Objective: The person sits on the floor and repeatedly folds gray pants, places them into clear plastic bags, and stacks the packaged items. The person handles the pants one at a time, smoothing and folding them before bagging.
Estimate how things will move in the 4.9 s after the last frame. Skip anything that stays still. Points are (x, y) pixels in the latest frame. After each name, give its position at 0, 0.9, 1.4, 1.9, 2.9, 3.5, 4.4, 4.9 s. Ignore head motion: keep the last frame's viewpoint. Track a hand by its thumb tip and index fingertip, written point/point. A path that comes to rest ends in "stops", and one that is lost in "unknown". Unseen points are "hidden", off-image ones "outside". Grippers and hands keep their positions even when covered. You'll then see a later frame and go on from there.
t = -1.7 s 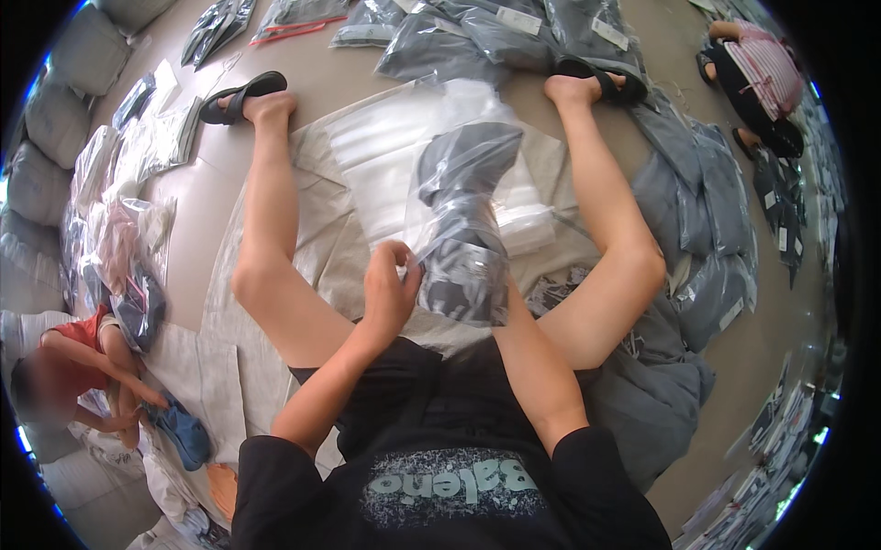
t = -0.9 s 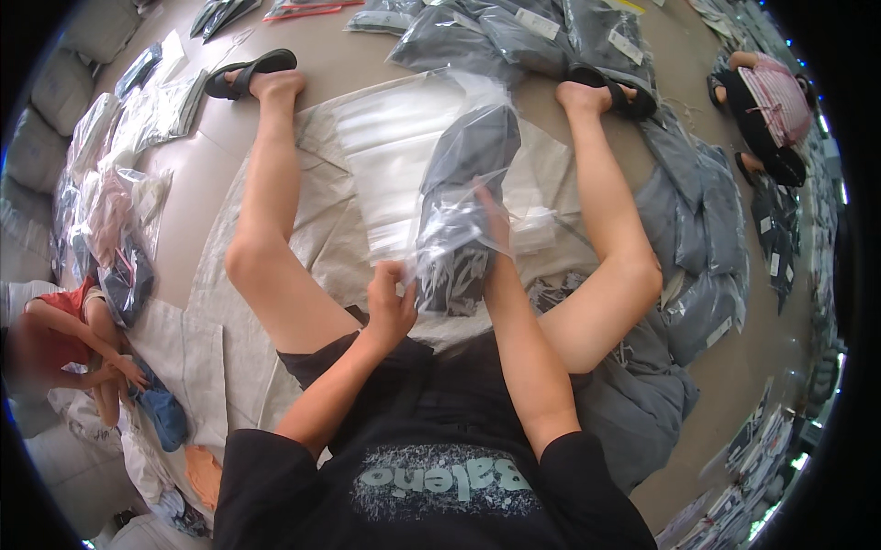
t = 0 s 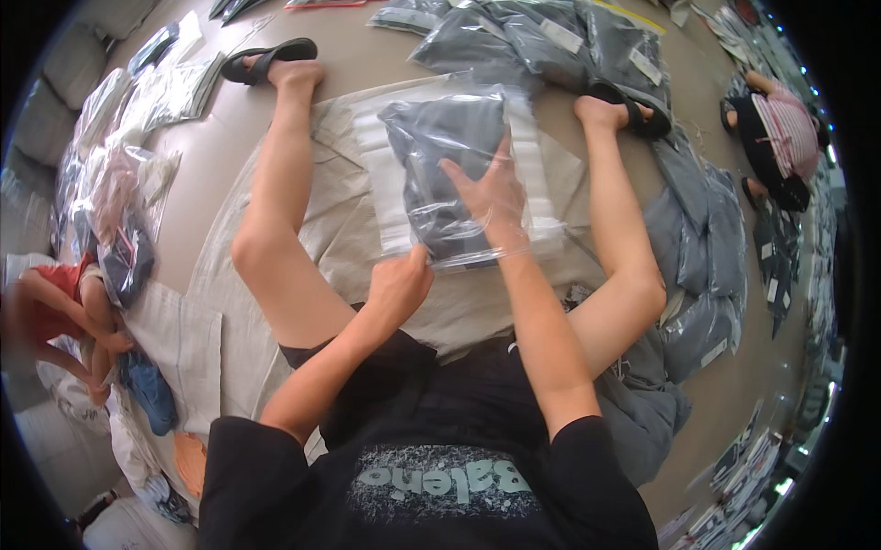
gray garment with patterned trim: (445, 176) (447, 181) (452, 184) (452, 184) (462, 165) (733, 257) stops
clear plastic zip bag: (447, 172) (447, 181) (444, 185) (452, 183) (460, 169) (733, 257) stops
gray garment with patterned trim: hidden hidden hidden hidden (658, 421) (658, 421) (611, 415) (794, 358)
left hand: (429, 271)/(421, 267) (412, 275)/(409, 270) (504, 270)/(503, 262) (443, 275)/(440, 272) (387, 101)/(389, 85) outside unknown
right hand: (454, 168)/(506, 136) (453, 249)/(467, 206) (527, 244)/(531, 259) (538, 243)/(543, 253) (528, 157)/(505, 149) (722, 374)/(720, 367) (692, 450)/(679, 457) unknown

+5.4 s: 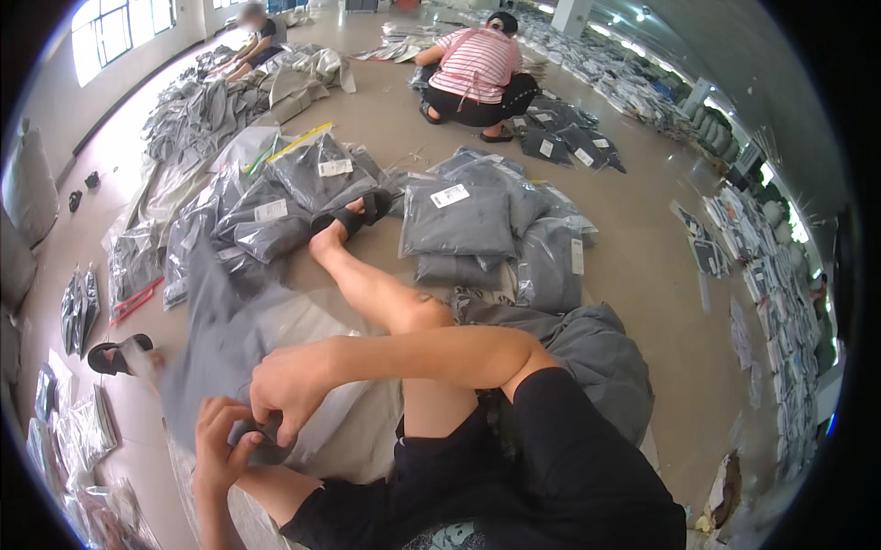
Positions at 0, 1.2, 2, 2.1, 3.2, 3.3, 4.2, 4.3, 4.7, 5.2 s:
gray garment with patterned trim: (227, 344) (234, 345) (211, 372) (209, 376) (176, 354) (221, 348) (200, 278) (193, 280) (190, 350) (254, 374)
left hand: (268, 436)/(247, 420) (165, 371)/(150, 357) (122, 333)/(123, 335) (123, 341)/(120, 340) (71, 411)/(65, 395) (81, 370)/(81, 362) (53, 275)/(63, 266) (35, 285)/(44, 271) (84, 321)/(24, 327) (153, 283)/(95, 297)
right hand: (289, 442)/(291, 421) (235, 250)/(202, 233) (269, 236)/(259, 240) (267, 244)/(258, 249) (200, 167)/(189, 168) (220, 225)/(221, 212) (228, 129)/(232, 144) (216, 122)/(213, 138) (170, 166)/(137, 174) (303, 422)/(267, 354)

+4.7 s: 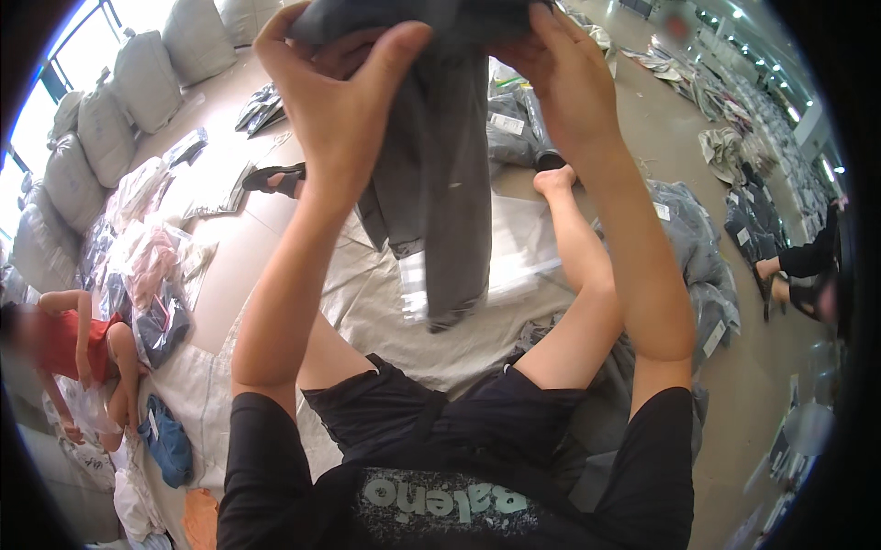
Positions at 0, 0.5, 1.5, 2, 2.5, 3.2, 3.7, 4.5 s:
gray garment with patterned trim: (434, 137) (452, 204) (446, 259) (449, 266) (435, 217) (447, 292) stops
left hand: (410, 29)/(312, 7) (448, 71)/(383, 47) (427, 224)/(421, 224) (434, 249)/(433, 225) (458, 254)/(459, 245) (412, 278)/(410, 282) (418, 315)/(403, 325) (423, 327)/(404, 330)
right hand: (539, 5)/outside (460, 268)/(468, 202) (476, 269)/(489, 256) (456, 168)/(467, 156) (455, 164)/(452, 160) (473, 242)/(472, 244) (458, 279)/(461, 252) (440, 325)/(435, 288)

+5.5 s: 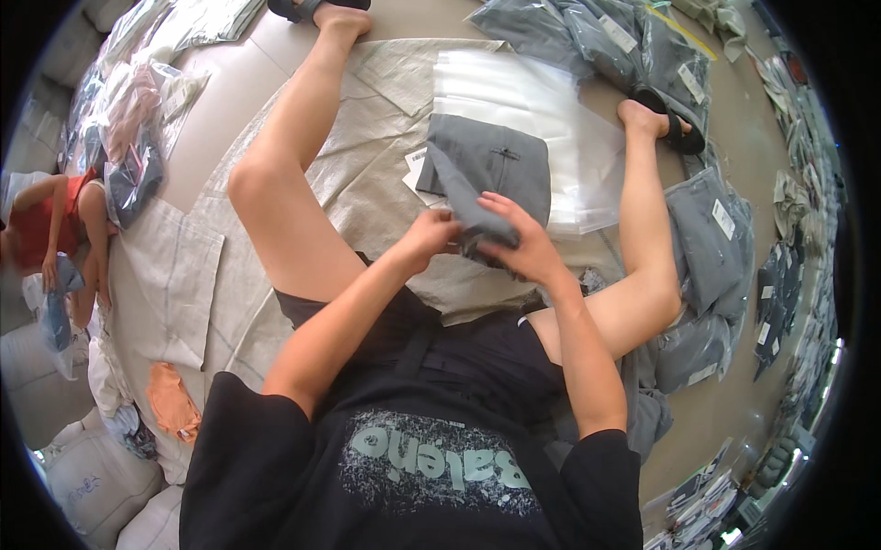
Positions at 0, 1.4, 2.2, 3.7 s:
gray garment with patterned trim: (489, 186) (478, 201) (471, 200) (564, 156)
left hand: (468, 222)/(471, 223) (418, 190)/(402, 199) (431, 190)/(418, 174) (529, 142)/(530, 137)
right hand: (490, 234)/(493, 199) (437, 214)/(435, 181) (503, 176)/(504, 174) (592, 147)/(591, 140)

